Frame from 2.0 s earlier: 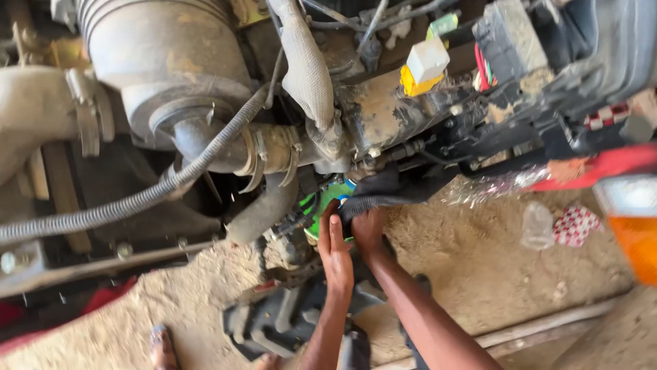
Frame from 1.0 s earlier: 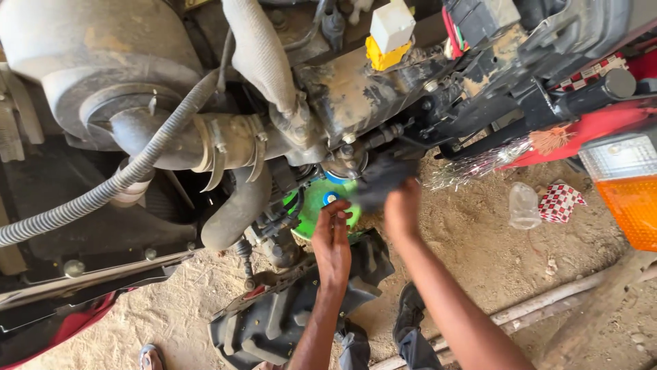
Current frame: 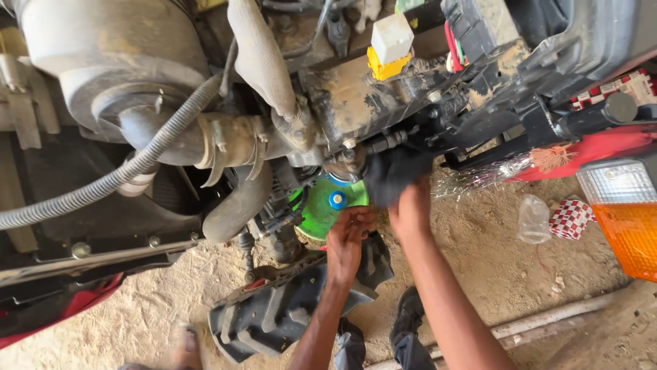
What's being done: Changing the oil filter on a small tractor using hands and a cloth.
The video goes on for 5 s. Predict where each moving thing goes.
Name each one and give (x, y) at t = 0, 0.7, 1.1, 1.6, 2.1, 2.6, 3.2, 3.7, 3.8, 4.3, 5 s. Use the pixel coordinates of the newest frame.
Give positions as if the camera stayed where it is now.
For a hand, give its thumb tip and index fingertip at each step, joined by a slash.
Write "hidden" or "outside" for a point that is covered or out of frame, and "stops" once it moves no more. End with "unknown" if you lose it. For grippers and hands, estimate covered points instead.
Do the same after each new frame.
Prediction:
dark grey cloth: (394, 173) (417, 150) (405, 150) (423, 208) (347, 243) (341, 191) (345, 201) (383, 139) (385, 133) (374, 131) (364, 130)
left hand: (358, 219)/(366, 212) (350, 218)/(357, 213) (352, 220)/(358, 214) (361, 250)/(371, 233) (299, 227)/(312, 213) (344, 198)/(350, 180) (348, 198)/(347, 197) (331, 197)/(332, 185) (316, 186)/(322, 178) (294, 172)/(299, 158) (298, 190)/(304, 179)
right hand: (405, 173)/(405, 161) (405, 172)/(401, 172) (392, 170)/(388, 162) (442, 199)/(427, 210) (402, 233)/(379, 220) (357, 194)/(356, 188) (367, 213)/(364, 210) (330, 167)/(335, 136) (324, 163)/(331, 137) (310, 166)/(314, 150) (328, 170)/(334, 149)

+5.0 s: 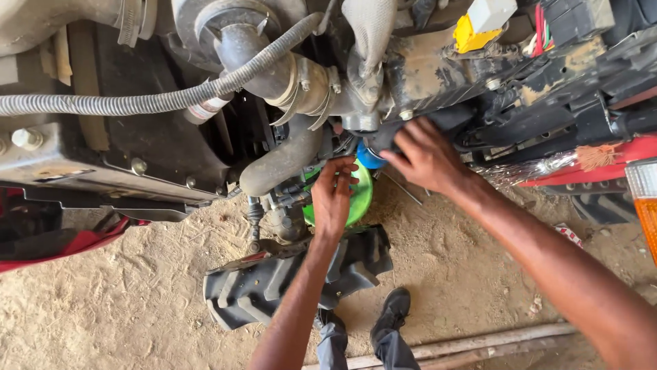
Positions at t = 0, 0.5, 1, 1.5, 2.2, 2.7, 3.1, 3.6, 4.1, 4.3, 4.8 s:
dark grey cloth: (426, 123) (430, 126) (443, 123) (433, 129) (439, 139) (435, 133) (443, 130) (438, 134) (428, 140) (422, 137) (368, 142)
left hand: (345, 169)/(352, 161) (346, 182)/(353, 174) (340, 190)/(349, 179) (358, 171)/(367, 166) (354, 171)/(362, 165) (358, 169)/(369, 164) (346, 175)/(354, 170) (353, 170)/(364, 165) (343, 163)/(340, 142) (357, 150)/(352, 133) (341, 163)/(344, 149)
right hand: (382, 155)/(390, 136) (401, 152)/(416, 134) (392, 143)/(406, 122) (364, 146)/(366, 125) (363, 140)/(364, 125) (368, 143)/(375, 149) (379, 137)/(394, 136) (375, 147)/(370, 111) (371, 147)/(360, 113) (368, 161)/(347, 122) (385, 161)/(385, 126)

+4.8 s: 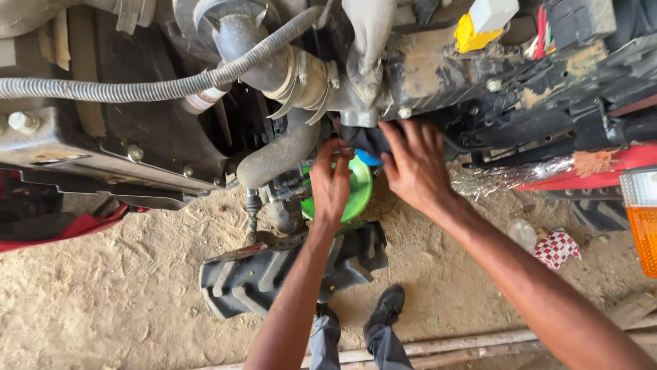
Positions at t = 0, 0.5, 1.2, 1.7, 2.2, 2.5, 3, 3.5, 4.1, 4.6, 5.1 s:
dark grey cloth: (370, 137) (365, 140) (329, 199) (355, 168) (373, 146) (359, 143) (366, 161) (364, 145) (358, 182) (399, 226) (393, 165)
left hand: (342, 157)/(345, 143) (350, 151)/(348, 154) (347, 244)/(338, 246) (370, 187)/(364, 180) (395, 168)/(387, 151) (371, 163)/(366, 150) (367, 171)/(372, 154) (366, 165)/(385, 144) (370, 178)/(365, 175) (374, 193)/(374, 179) (378, 158)/(363, 153)
right hand: (386, 157)/(388, 121) (381, 152)/(387, 120) (334, 186)/(331, 177) (400, 191)/(392, 183) (412, 189)/(403, 185) (417, 195)/(408, 188) (419, 192)/(408, 186) (423, 192)/(411, 187) (403, 204)/(393, 199) (411, 227)/(403, 220) (419, 153)/(419, 144)

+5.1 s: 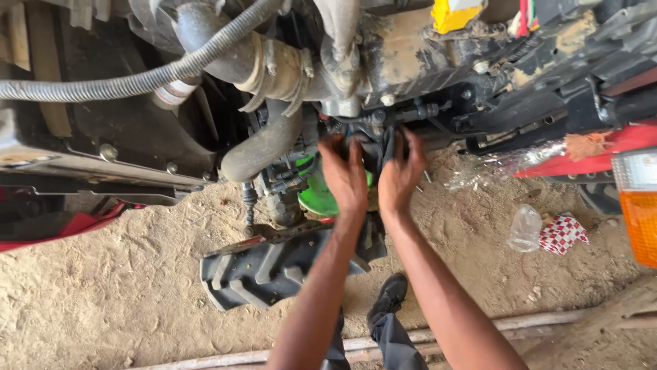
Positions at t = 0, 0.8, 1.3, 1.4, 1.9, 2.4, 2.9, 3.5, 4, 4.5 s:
dark grey cloth: (372, 149) (359, 222) (327, 136) (328, 138) (341, 141) (337, 175) (336, 198) (362, 135) (324, 172) (334, 141)
left hand: (356, 143)/(342, 139) (306, 203)/(303, 195) (312, 162)/(313, 133) (313, 161)/(318, 135) (332, 151)/(338, 139) (332, 155)/(333, 147) (316, 146)/(316, 127) (303, 139)/(313, 115) (303, 147)/(310, 141) (317, 109)/(320, 96)
right hand: (396, 136)/(395, 126) (407, 204)/(405, 210) (311, 159)/(328, 135) (314, 161)/(326, 134) (339, 174)/(338, 144) (346, 174)/(348, 152) (366, 174)/(359, 171) (350, 133)/(354, 128) (341, 134)/(341, 123) (331, 104)/(333, 98)

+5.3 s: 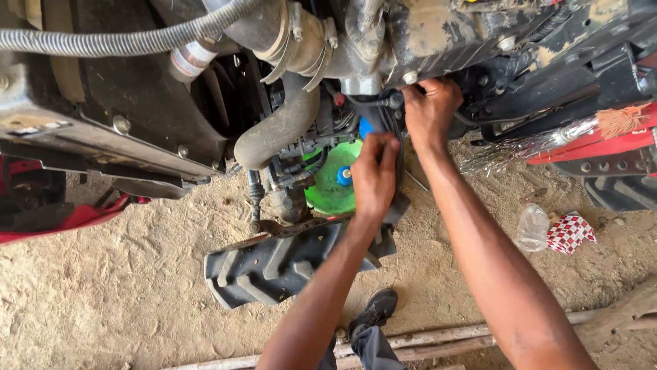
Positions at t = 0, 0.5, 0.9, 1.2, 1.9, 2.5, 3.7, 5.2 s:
dark grey cloth: (384, 128) (388, 210) (409, 225) (410, 187) (398, 138) (401, 131) (399, 149) (392, 141)
left hand: (393, 142)/(388, 138) (403, 238)/(403, 238) (399, 231)/(401, 219) (395, 193)/(390, 186) (353, 132)/(362, 121) (375, 162)/(380, 146) (350, 146)/(355, 141) (367, 133)/(364, 130)
right hand: (404, 80)/(404, 72) (417, 89)/(414, 83) (442, 178)/(434, 170) (436, 190)/(429, 190) (444, 133)/(427, 120) (419, 136)/(419, 125) (365, 150)/(366, 129) (420, 148)/(415, 141)

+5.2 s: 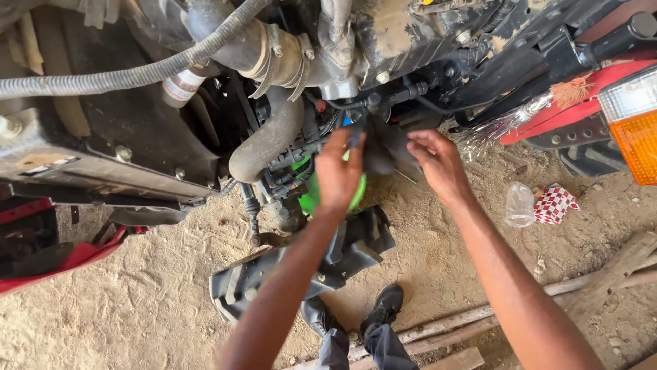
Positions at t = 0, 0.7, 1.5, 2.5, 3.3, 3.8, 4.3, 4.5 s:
dark grey cloth: (383, 147) (378, 130) (415, 150) (428, 137) (418, 135) (433, 139) (425, 141) (398, 114)
left hand: (360, 142)/(356, 140) (370, 142)/(370, 131) (378, 132)/(378, 110) (400, 106)/(404, 95) (375, 105)/(383, 93) (401, 109)/(400, 95) (420, 149)/(418, 140) (387, 159)/(391, 139)
right hand: (410, 150)/(404, 144) (408, 152)/(401, 150) (417, 133)/(411, 133) (413, 98)/(406, 101) (402, 89)/(411, 86) (446, 107)/(448, 101) (427, 124)/(424, 119) (399, 122)/(400, 105)

